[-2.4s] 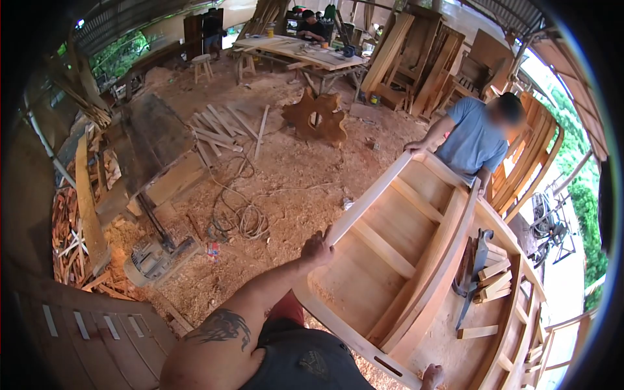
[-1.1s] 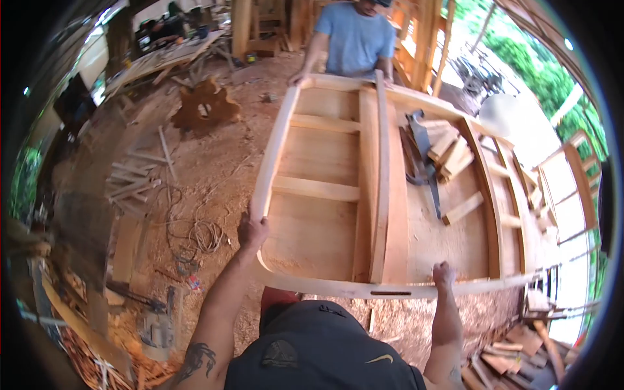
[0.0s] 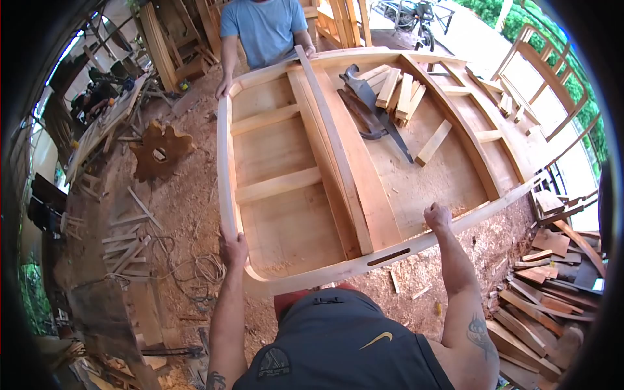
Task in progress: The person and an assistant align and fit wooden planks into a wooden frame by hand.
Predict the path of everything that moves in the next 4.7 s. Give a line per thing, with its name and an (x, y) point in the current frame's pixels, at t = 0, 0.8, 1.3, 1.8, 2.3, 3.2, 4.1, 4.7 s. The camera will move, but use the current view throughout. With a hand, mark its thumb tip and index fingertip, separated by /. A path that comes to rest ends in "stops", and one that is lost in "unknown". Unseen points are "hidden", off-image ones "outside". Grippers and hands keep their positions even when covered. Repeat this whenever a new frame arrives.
left hand: (240, 234)/(220, 223) (240, 234)/(219, 224) (240, 235)/(219, 224) (240, 234)/(219, 223) (239, 234)/(219, 223) (258, 207)/(243, 187) (305, 199)/(301, 175) (231, 212)/(211, 207)

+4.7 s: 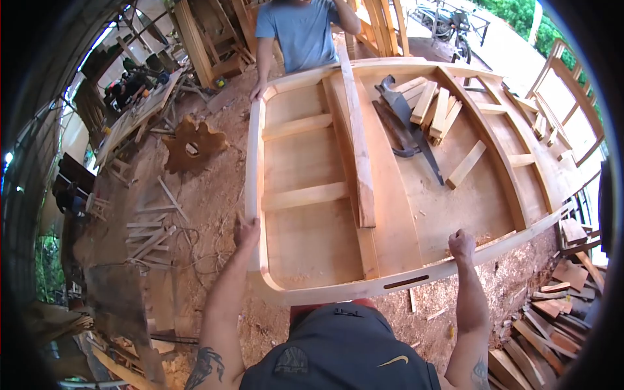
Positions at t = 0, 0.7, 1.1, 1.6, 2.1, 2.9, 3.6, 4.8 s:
left hand: (255, 219)/(237, 211) (257, 215)/(246, 224) stops

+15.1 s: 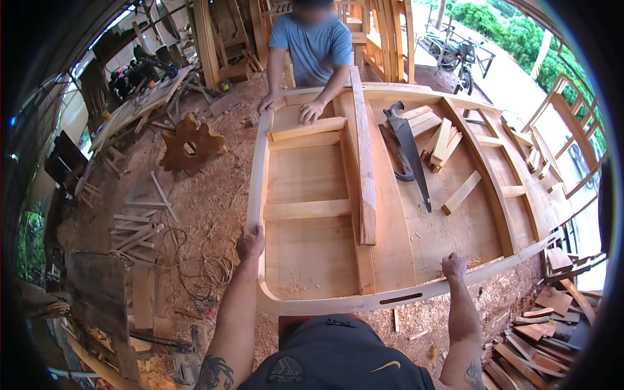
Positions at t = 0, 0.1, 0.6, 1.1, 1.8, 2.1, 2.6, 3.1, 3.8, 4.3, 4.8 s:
large rounded wooden frame: (399, 196) (399, 196) (401, 199) (407, 201) (390, 192) (386, 190) (388, 185) (387, 187) (380, 190) stops
right hand: (447, 257)/(449, 260) (447, 257)/(450, 260) (447, 258)/(449, 260) (448, 258)/(450, 259) (447, 256)/(450, 260) (447, 257)/(450, 260) (447, 256)/(450, 258) (449, 255)/(451, 259) (440, 263)/(442, 268) stops

